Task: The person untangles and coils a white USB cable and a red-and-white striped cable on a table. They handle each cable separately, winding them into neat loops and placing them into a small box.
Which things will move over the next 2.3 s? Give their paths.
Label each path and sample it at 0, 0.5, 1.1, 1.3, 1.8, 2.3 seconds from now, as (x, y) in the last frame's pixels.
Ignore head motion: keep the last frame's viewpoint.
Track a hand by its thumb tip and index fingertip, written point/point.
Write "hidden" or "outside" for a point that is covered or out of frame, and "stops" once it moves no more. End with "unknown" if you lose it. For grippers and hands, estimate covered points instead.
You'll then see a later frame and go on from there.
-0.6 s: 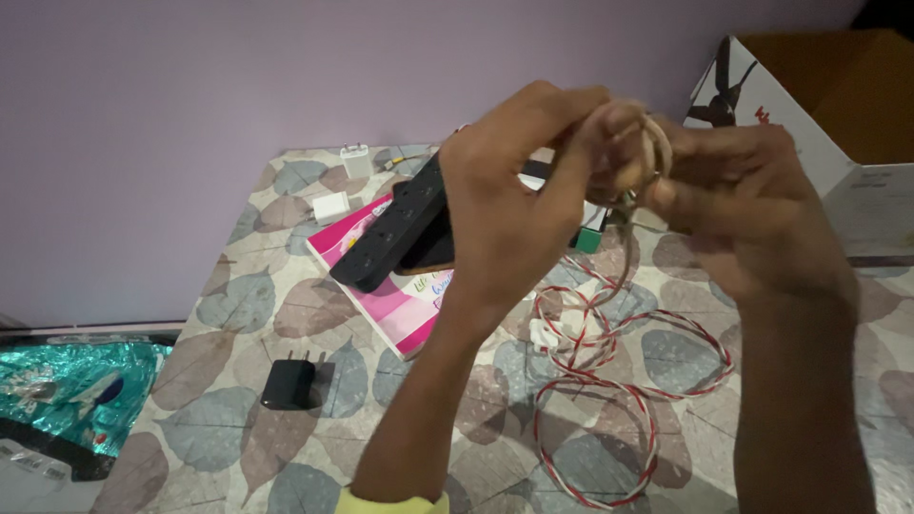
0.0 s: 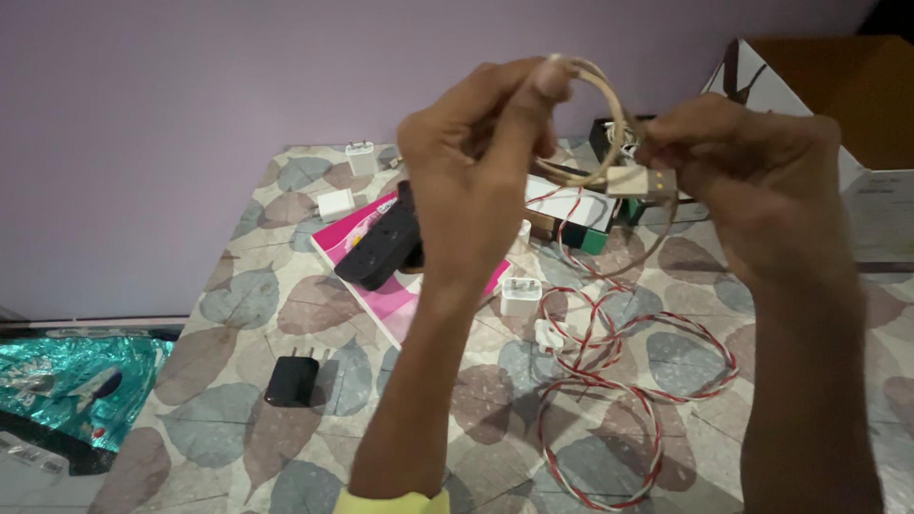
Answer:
white USB cable: (607, 143) (657, 158) (662, 132) (648, 123) (644, 125) (670, 101)
left hand: (548, 77)/(567, 82) (623, 108)/(626, 104) (634, 115)/(618, 97) (619, 107)/(604, 104) (604, 108)/(598, 88) (646, 120)/(617, 117)
right hand: (672, 158)/(656, 139) (686, 140)/(701, 124) (670, 173)/(697, 94) (665, 140)/(709, 84) (676, 135)/(690, 121) (708, 113)/(732, 117)

